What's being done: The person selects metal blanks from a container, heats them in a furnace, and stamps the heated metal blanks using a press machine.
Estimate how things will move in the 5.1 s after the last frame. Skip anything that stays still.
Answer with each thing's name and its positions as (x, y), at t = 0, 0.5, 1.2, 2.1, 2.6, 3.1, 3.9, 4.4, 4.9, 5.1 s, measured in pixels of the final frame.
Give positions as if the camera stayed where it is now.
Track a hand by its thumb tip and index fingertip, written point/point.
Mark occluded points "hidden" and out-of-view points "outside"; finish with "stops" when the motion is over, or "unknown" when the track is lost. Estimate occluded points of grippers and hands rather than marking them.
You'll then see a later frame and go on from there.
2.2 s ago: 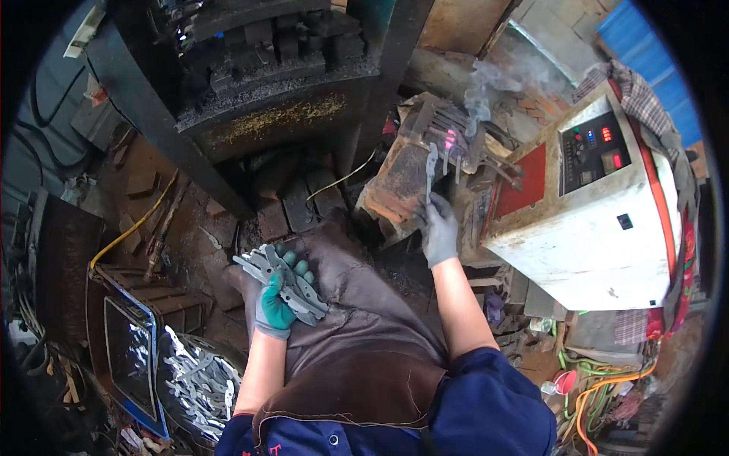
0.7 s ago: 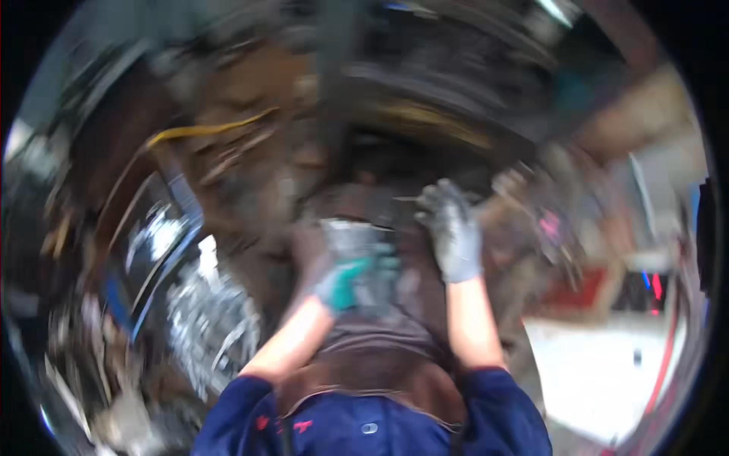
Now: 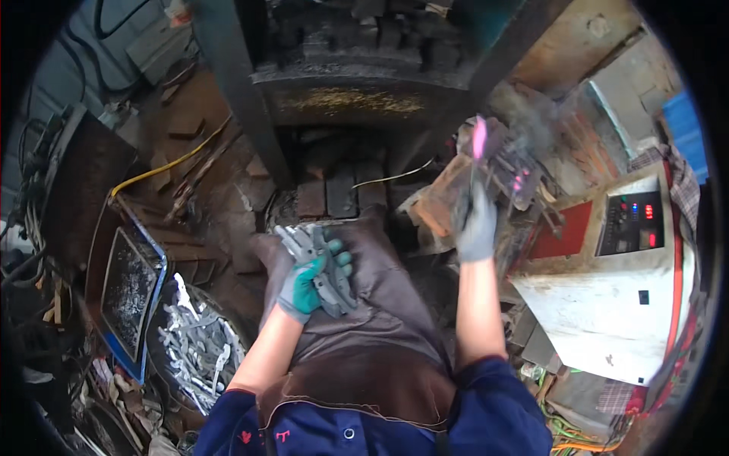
flat metal blank: (476, 160) (365, 27) hidden hidden (354, 29) (360, 52) hidden hidden hidden hidden
flat metal blank: (515, 192) (515, 192) (515, 192) (515, 192) (515, 192) (514, 195) (513, 199) (398, 54) (356, 27) (356, 27)
flat metal blank: hidden hidden (330, 259) (493, 208) (485, 175) (493, 179) (502, 185) stops
right hand: (476, 179)/(464, 184) (370, 29)/(361, 49) (349, 286)/(361, 279) (491, 227)/(484, 223) (485, 186)/(474, 192) (363, 81)/(352, 78) (518, 210)/(494, 212) (416, 80)/(403, 98) (405, 90)/(379, 108) (375, 225)/(375, 239)

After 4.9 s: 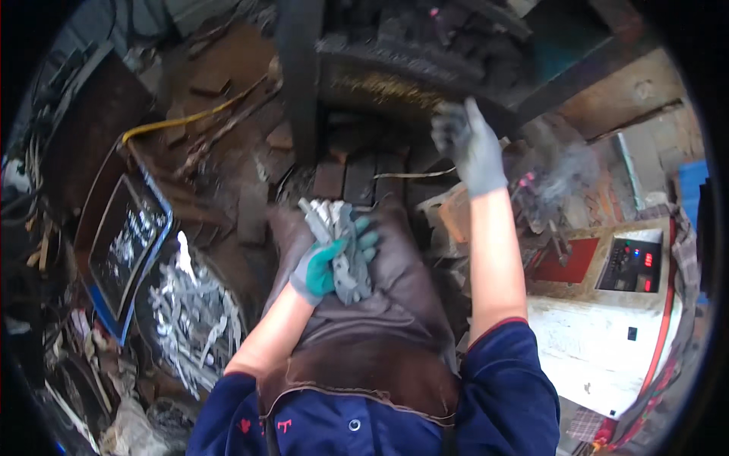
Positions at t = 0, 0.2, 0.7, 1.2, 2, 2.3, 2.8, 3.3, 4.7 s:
bunch of flat metal blanks: (339, 249) (348, 247) (357, 264) (352, 263) (351, 262) (346, 259) (349, 262) (348, 260) (344, 241)
flat metal blank: (521, 191) (521, 191) (521, 191) (521, 191) (521, 191) (521, 191) (522, 194) (467, 55) hidden
flat metal blank: (436, 23) (436, 23) (436, 23) (436, 23) (436, 23) (384, 51) hidden hidden hidden
flat metal blank: hidden hidden (350, 234) (519, 227) (533, 218) stops
left hand: (343, 239)/(362, 219) (349, 237)/(366, 216) (363, 258)/(377, 241) (360, 257)/(371, 237) (359, 259)/(370, 237) (355, 258)/(368, 242) (357, 256)/(367, 235) (357, 256)/(369, 236) (348, 225)/(354, 223)
right hand: (474, 98)/(442, 107) (413, 219)/(408, 232) (341, 215)/(356, 200) (507, 256)/(501, 250) (457, 57)/(437, 66) (390, 99)/(371, 104) (520, 194)/(510, 190) (473, 74)/(458, 86) (385, 258)/(391, 258)

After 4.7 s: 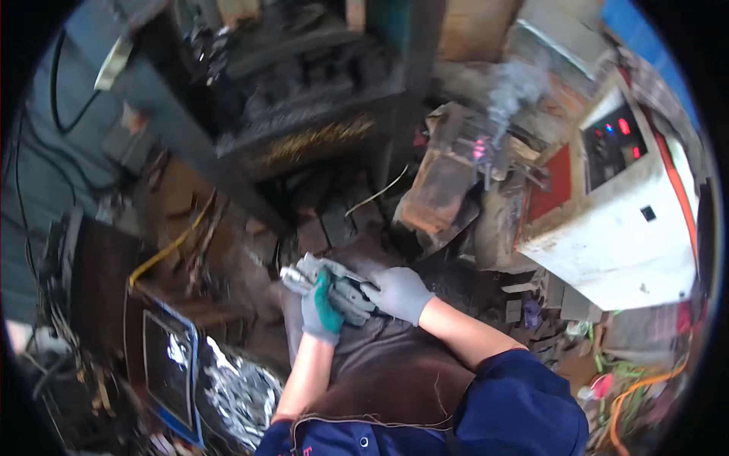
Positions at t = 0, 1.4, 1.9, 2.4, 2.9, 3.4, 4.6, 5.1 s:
bunch of flat metal blanks: (328, 287) (332, 303) (337, 301) (343, 297) (340, 302) (337, 303) (339, 301) (346, 321)
flat metal blank: (482, 164) (482, 164) (484, 166) (485, 167) (486, 168) (360, 96) hidden hidden
flat metal blank: (347, 274) (465, 160) (465, 157) stops
left hand: (325, 273)/(330, 268) (328, 288)/(332, 277) (341, 290)/(344, 274) (345, 283)/(349, 270) (340, 288)/(343, 276) (339, 293)/(340, 274) (340, 288)/(350, 276) (352, 308)/(362, 304)
right hand: (366, 286)/(374, 282) (465, 171)/(456, 174) (306, 72)/(294, 82) (258, 232)/(256, 207) (491, 181)/(475, 181) (383, 120)/(374, 137) (347, 276)/(363, 267) (373, 293)/(372, 291)

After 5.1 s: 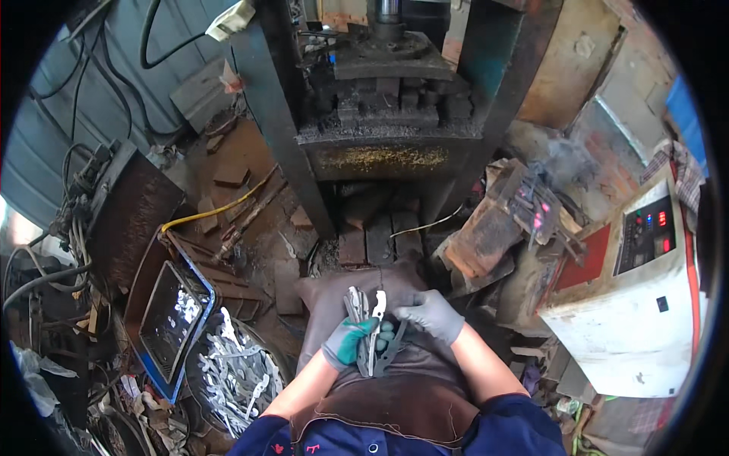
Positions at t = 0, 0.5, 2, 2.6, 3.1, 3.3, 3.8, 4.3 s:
bunch of flat metal blanks: (364, 331) (357, 309) (366, 313) (358, 314) (366, 314) stops
flat metal blank: (535, 228) (535, 228) (535, 228) (535, 228) (523, 239) (447, 138) (388, 87) hidden
flat metal blank: (394, 342) (513, 240) hidden (520, 218) stops
flat metal blank: (377, 319) (369, 298) (379, 308) (367, 308) (376, 309) (375, 307) (375, 309) (380, 306)
left hand: (373, 320)/(383, 319) (363, 297)/(373, 301) (374, 305)/(382, 301) (364, 306)/(373, 305) (374, 305)/(383, 303) (372, 306)/(380, 303) (372, 307)/(380, 302) (378, 309)/(389, 303)
right hand: (398, 311)/(397, 310) (504, 266)/(498, 260) (401, 97)/(389, 105) (470, 243)/(458, 246) (524, 253)/(515, 254) (464, 167)/(455, 182) (404, 90)/(387, 113) (376, 284)/(383, 285)

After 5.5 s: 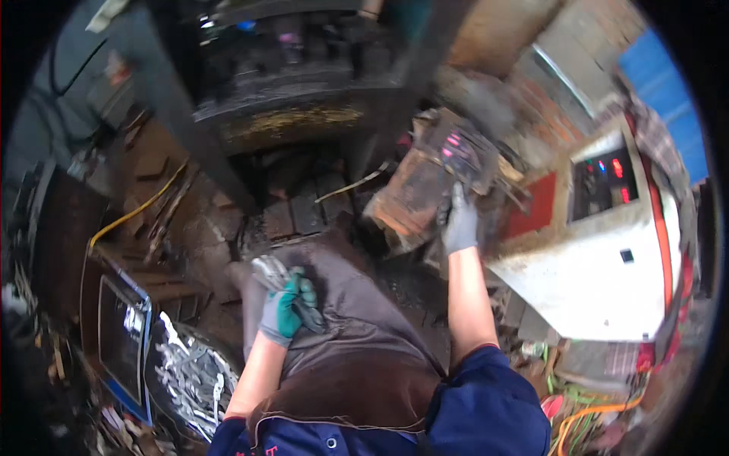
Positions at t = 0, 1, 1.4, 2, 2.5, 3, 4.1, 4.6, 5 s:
bunch of flat metal blanks: (289, 294) (283, 294) (293, 292) (297, 289) (301, 287) (300, 290) (303, 291) (306, 290) (291, 296)
flat metal blank: (449, 148) (449, 163) (449, 168) (305, 48) hidden hidden (305, 46) (178, 138) hidden
flat metal blank: hidden hidden hidden hidden hidden (319, 285) (446, 162) stops
left hand: (295, 276)/(301, 270) (293, 284)/(301, 274) (303, 277)/(308, 271) (304, 274)/(313, 270) (311, 280)/(313, 265) (310, 288)/(311, 276) (308, 284)/(312, 279) (312, 281)/(319, 278) (295, 294)/(300, 285)
right hand: (458, 183)/(447, 189) (373, 185)/(364, 178) (450, 178)/(443, 174) (315, 52)/(301, 69) (297, 232)/(310, 223) (334, 239)/(334, 249) (394, 120)/(376, 132) (190, 184)/(201, 175) (405, 196)/(393, 190)

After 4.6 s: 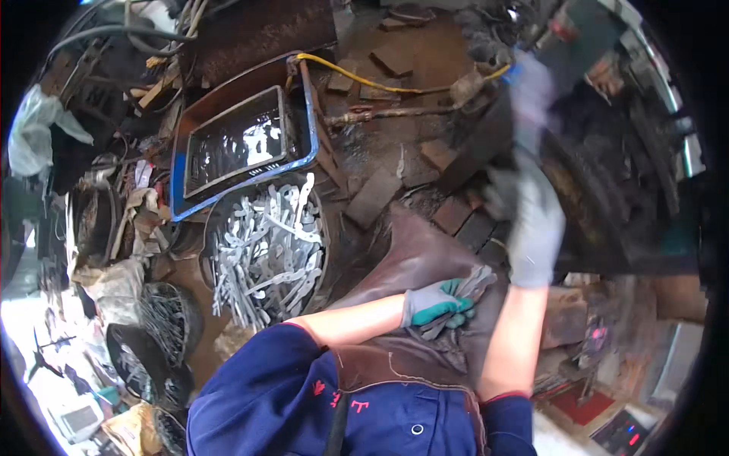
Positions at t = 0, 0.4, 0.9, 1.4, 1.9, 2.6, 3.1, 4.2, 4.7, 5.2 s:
bunch of flat metal blanks: (458, 302) (443, 292) (451, 297) (453, 298) (454, 296) (452, 284) (452, 288) (466, 301) (447, 286) (457, 294)
flat metal blank: (587, 338) (583, 339) (579, 340) (622, 167) hidden hidden hidden (462, 90) hidden hidden
flat metal blank: (590, 346) (590, 346) (590, 346) (590, 346) (590, 346) (590, 346) (590, 346) (590, 346) (590, 346) (594, 330)
flat metal blank: hidden hidden hidden hidden hidden (542, 307) (560, 335) hidden (584, 318) hidden
left hand: (472, 303)/(474, 304) (448, 296)/(455, 292) (457, 299)/(463, 294) (459, 300)/(466, 294) (461, 292)/(472, 283) (460, 287)/(465, 279) (460, 292)/(465, 281) (475, 308)/(484, 295) (453, 288)/(461, 281) (464, 300)/(472, 294)
right hand: (531, 171)/(517, 160) (555, 311)/(553, 299) (567, 347)/(568, 338) (622, 174)/(609, 167) (540, 283)/(520, 285) (537, 351)/(537, 344) (544, 347)/(547, 340) (493, 158)/(493, 136) (556, 345)/(545, 338) (579, 345)/(566, 344)

